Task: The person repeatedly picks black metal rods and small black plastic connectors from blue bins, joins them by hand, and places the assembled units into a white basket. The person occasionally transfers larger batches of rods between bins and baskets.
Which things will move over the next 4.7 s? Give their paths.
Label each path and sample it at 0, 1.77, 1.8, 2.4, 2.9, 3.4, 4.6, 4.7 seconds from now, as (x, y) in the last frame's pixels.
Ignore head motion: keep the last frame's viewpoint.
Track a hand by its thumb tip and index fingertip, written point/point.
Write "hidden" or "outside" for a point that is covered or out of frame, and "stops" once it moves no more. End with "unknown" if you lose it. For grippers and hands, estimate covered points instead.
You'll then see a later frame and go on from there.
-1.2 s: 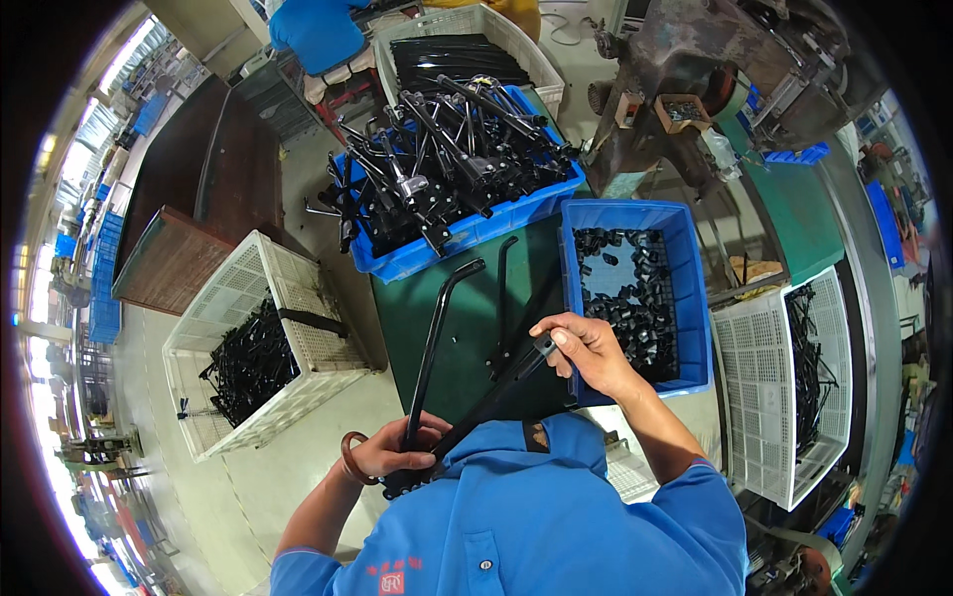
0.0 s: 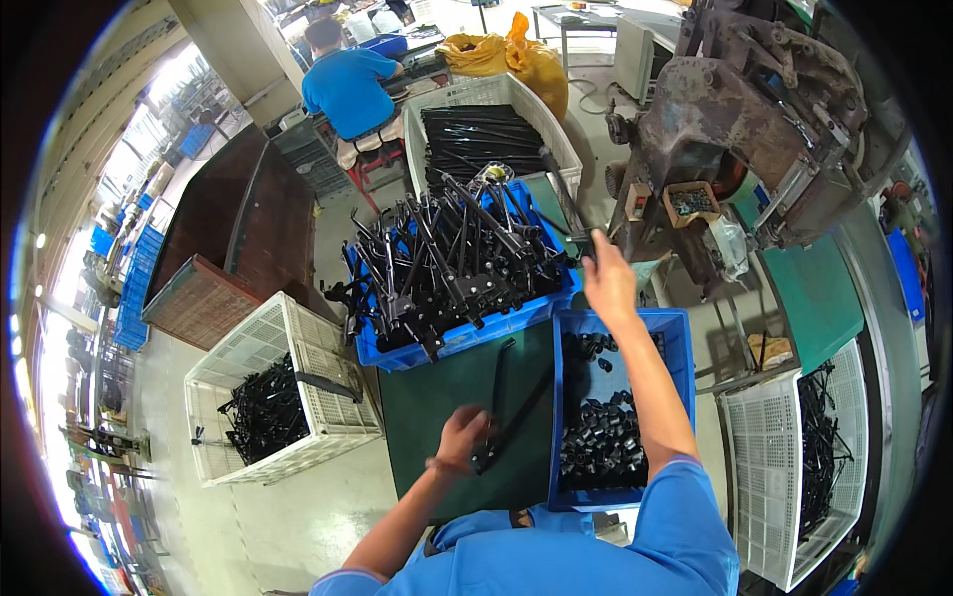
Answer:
black hinged metal rod assembly: (506, 410) (421, 493) (418, 495) (411, 505) (418, 502) (445, 470) (515, 215) (525, 213)
small black plastic connector: hidden (522, 434) (520, 436) (507, 458) (516, 466) (543, 404) hidden hidden
left hand: (482, 415)/(482, 407) (411, 527)/(427, 502) (409, 529)/(426, 503) (403, 538)/(423, 514) (407, 539)/(430, 514) (441, 517)/(457, 488) (515, 385)/(518, 376) (512, 392)/(516, 384)
right hand: (588, 258)/(599, 231) (523, 439)/(521, 422) (523, 441)/(520, 425) (517, 449)/(503, 448) (526, 466)/(510, 451) (562, 410)/(541, 382) (570, 243)/(574, 227) (572, 244)/(574, 230)

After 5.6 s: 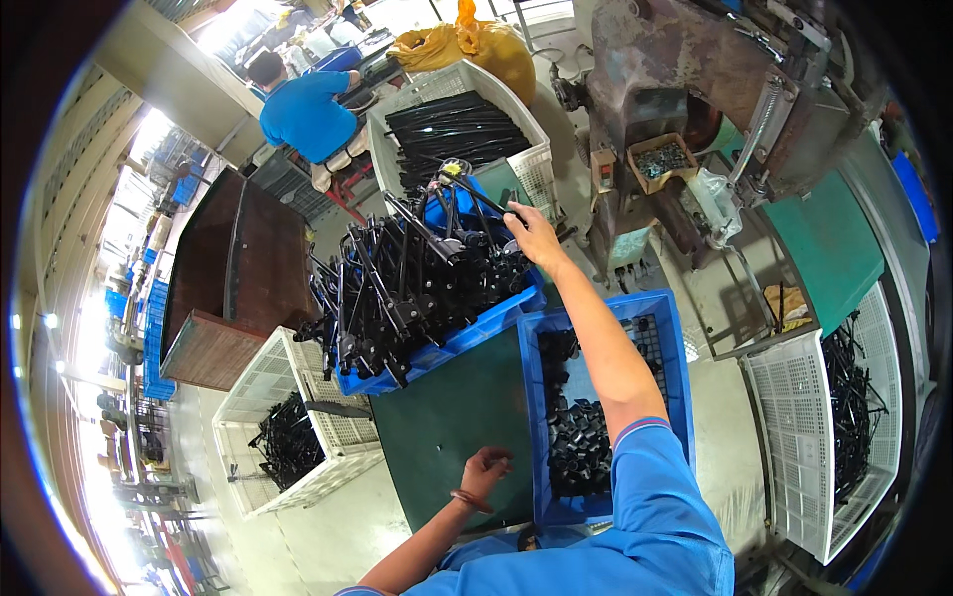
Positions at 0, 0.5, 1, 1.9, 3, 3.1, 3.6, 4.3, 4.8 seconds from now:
blue bin of small black connectors: (600, 410) (600, 410) (592, 412) (726, 452) (862, 212) (859, 211) (870, 211) stops
left hand: (504, 461)/(507, 453) (506, 470)/(510, 464) (541, 461)/(518, 441) (623, 490)/(632, 478) (851, 230)/(846, 233) (848, 224)/(843, 231) (858, 218)/(833, 217) (828, 422)/(817, 409) (817, 466)/(809, 455)
right hand: (506, 219)/(511, 203) (507, 212)/(514, 187) (571, 256)/(577, 232) (710, 556)/(729, 536) (804, 501)/(806, 496) (803, 496)/(803, 492) (790, 517)/(790, 512) unknown

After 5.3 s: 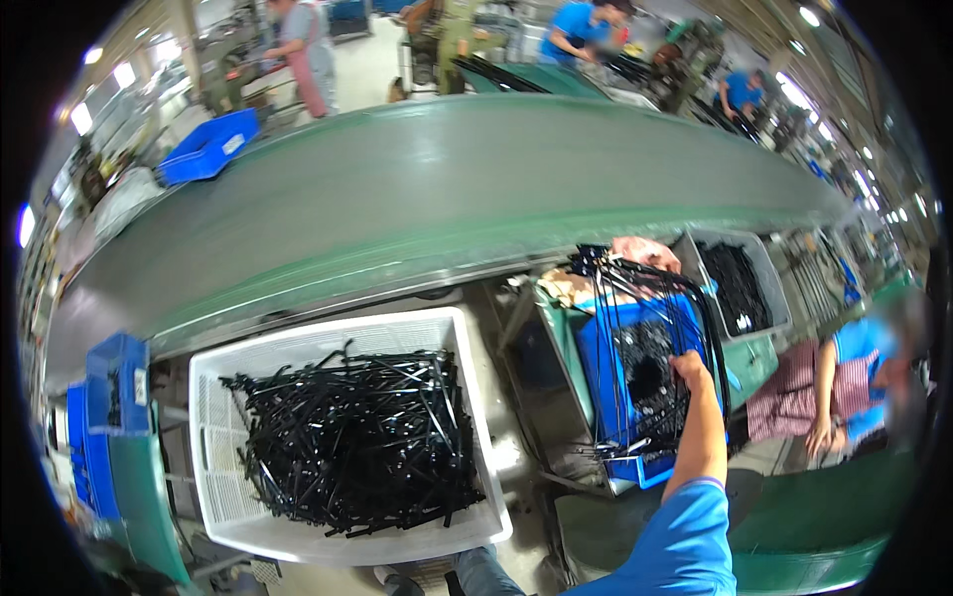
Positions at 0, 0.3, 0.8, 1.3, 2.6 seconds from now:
bunch of bent black metal frames: (655, 343) (601, 349) (189, 501) outside outside
left hand: outside outside outside/(293, 579) outside outside
right hand: (669, 358)/(672, 368) (603, 327)/(609, 338) (212, 510)/(219, 505) outside outside

